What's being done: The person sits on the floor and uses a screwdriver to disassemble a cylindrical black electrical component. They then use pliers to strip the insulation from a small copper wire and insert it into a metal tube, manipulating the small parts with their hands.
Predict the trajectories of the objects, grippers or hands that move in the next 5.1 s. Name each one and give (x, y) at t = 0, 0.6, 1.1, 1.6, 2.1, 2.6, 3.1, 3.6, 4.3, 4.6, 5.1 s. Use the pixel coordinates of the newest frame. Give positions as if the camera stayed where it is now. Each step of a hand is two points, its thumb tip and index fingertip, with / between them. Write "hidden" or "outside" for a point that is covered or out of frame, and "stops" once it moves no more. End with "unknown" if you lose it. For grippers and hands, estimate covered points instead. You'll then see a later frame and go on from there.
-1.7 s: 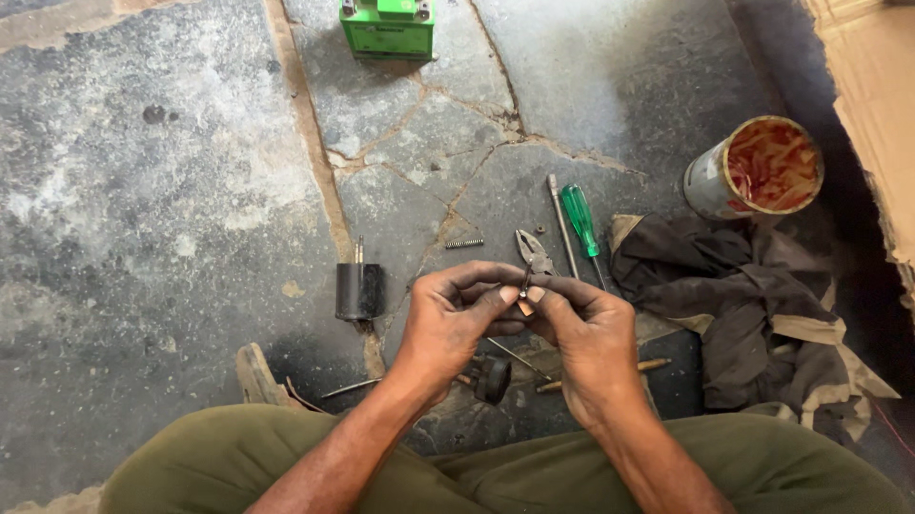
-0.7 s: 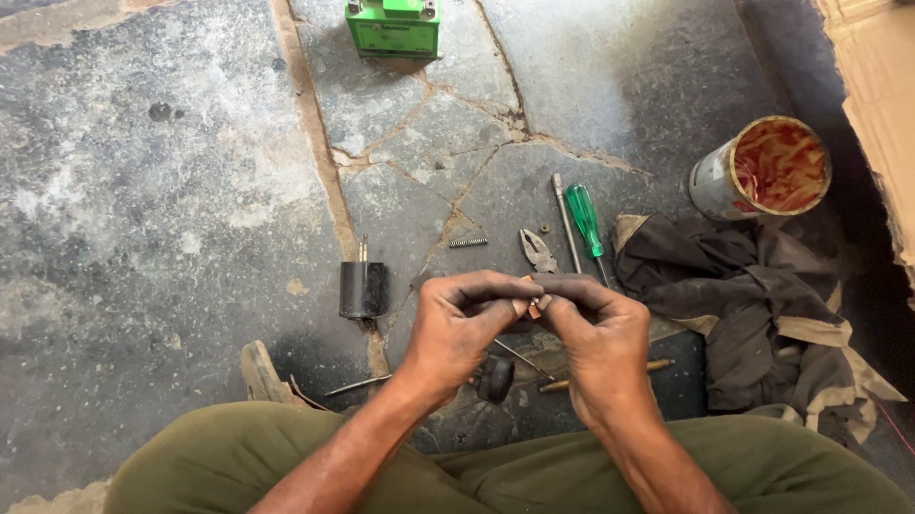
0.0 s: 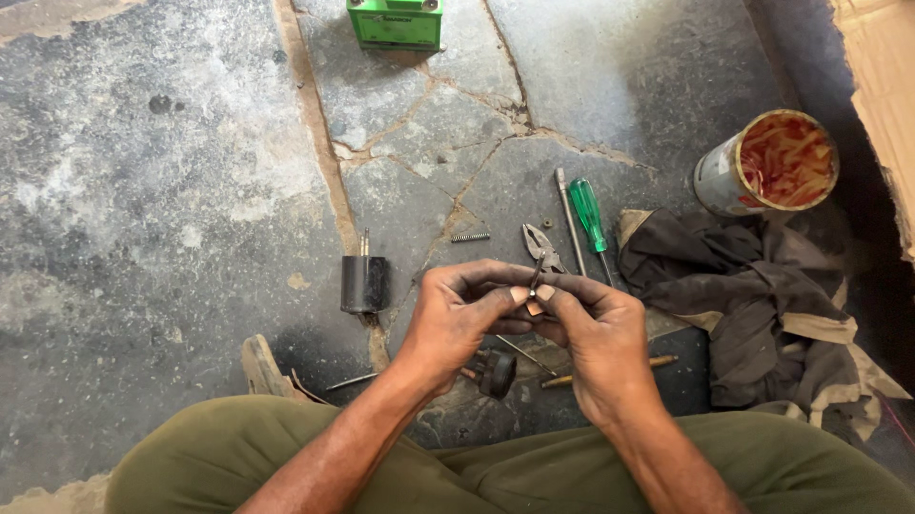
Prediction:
metal plunger rod with spring and copper contact plate: (533, 293) (538, 283) (540, 272) (542, 268) (545, 261) (550, 257) (553, 258) (532, 251) (540, 263) (541, 267) (531, 263)
left hand: (520, 291)/(533, 277) (528, 283)/(538, 266) (524, 273)/(538, 255) (528, 270)/(540, 250) (529, 270)/(537, 249) (529, 266)/(544, 245) (533, 274)/(544, 249) (515, 255)/(526, 237) (524, 261)/(535, 240) (522, 270)/(535, 250) (519, 260)/(530, 242)
right hand: (548, 291)/(537, 286) (546, 284)/(540, 266) (549, 281)/(545, 256) (548, 280)/(546, 254) (546, 280)/(553, 252) (545, 276)/(560, 255) (560, 271)/(570, 253) (585, 264)/(597, 261) (549, 273)/(552, 247) (546, 284)/(547, 261) (545, 267)/(541, 251)

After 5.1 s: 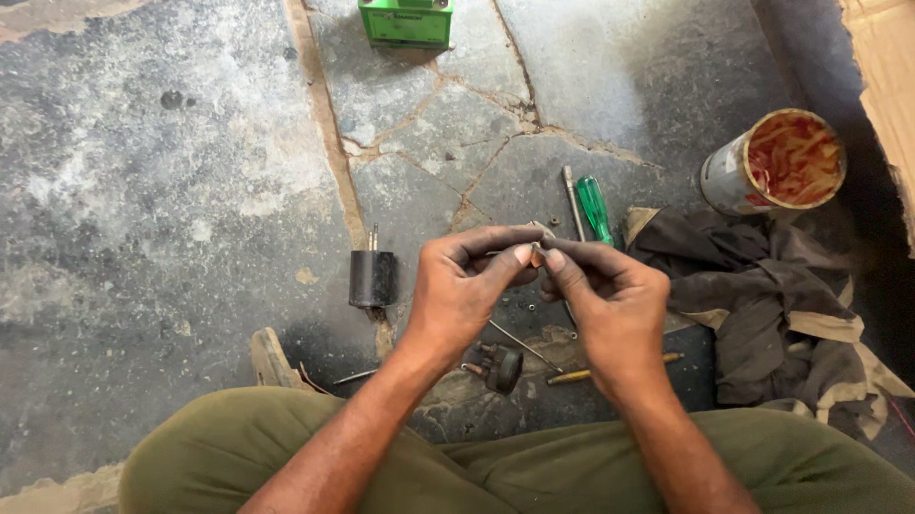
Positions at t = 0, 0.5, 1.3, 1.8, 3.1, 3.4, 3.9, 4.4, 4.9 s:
left hand: (525, 251)/(536, 233) (532, 265)/(537, 217) (537, 268)/(546, 225) (538, 265)/(542, 209) (533, 253)/(540, 209) (530, 251)/(540, 216) (531, 252)/(539, 214) (534, 255)/(541, 216) (534, 264)/(544, 210)

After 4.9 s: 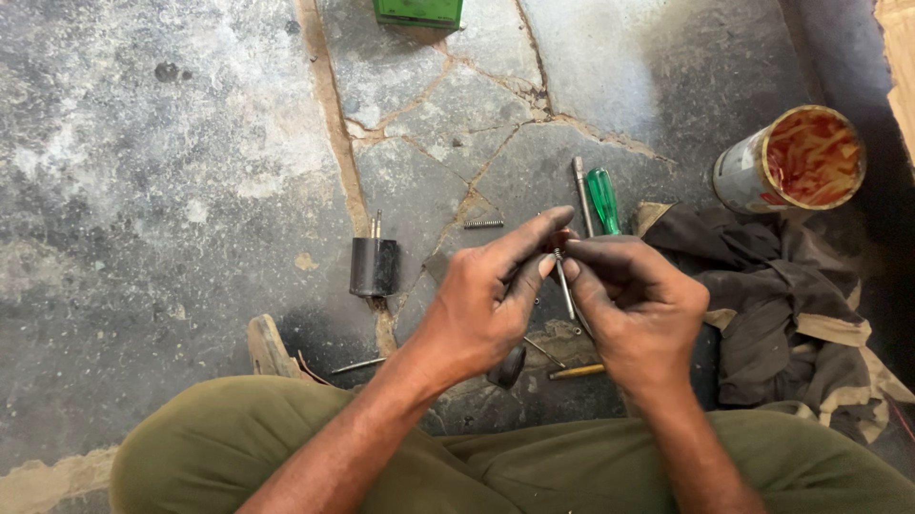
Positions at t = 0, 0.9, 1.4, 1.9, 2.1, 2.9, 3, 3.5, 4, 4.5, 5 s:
metal plunger rod with spring and copper contact plate: (559, 264) (556, 258) (555, 256) (555, 268) (550, 268) (532, 235) (531, 236) (547, 236) (563, 235) (540, 219) (533, 218)
left hand: (551, 264)/(563, 207) (544, 257)/(560, 203) (543, 260)/(562, 203) (538, 266)/(562, 209) (534, 266)/(560, 213) (529, 245)/(536, 208) (529, 242)/(534, 207) (527, 241)/(535, 204) (548, 265)/(553, 222) (539, 257)/(536, 216) (530, 251)/(523, 209)
right hand: (573, 266)/(578, 245) (570, 264)/(577, 238) (567, 259)/(570, 234) (562, 264)/(566, 244) (557, 264)/(563, 245) (544, 253)/(546, 229) (543, 251)/(546, 230) (551, 250)/(553, 231) (569, 246)/(558, 231) (551, 256)/(551, 239) (541, 268)/(545, 236)

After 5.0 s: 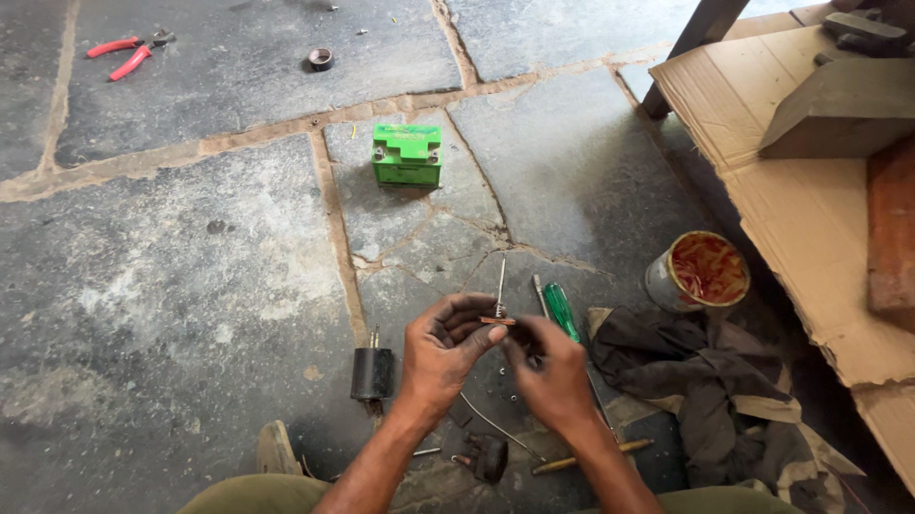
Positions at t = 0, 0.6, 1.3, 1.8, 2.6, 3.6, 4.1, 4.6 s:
metal plunger rod with spring and copper contact plate: (499, 310) (511, 319) (510, 331) (511, 337) (510, 338) (510, 329) stops
left hand: (498, 331)/(490, 302) (500, 343)/(501, 316) (503, 358)/(502, 333) (500, 363)/(502, 334) (500, 367)/(504, 340) (496, 334)/(511, 324) stops
right hand: (510, 350)/(511, 324) (516, 340)/(523, 320) (515, 356)/(521, 333) (517, 363)/(521, 328) (521, 366)/(520, 339) (525, 358)/(519, 340) (526, 344)/(528, 323) (528, 346)/(527, 326)

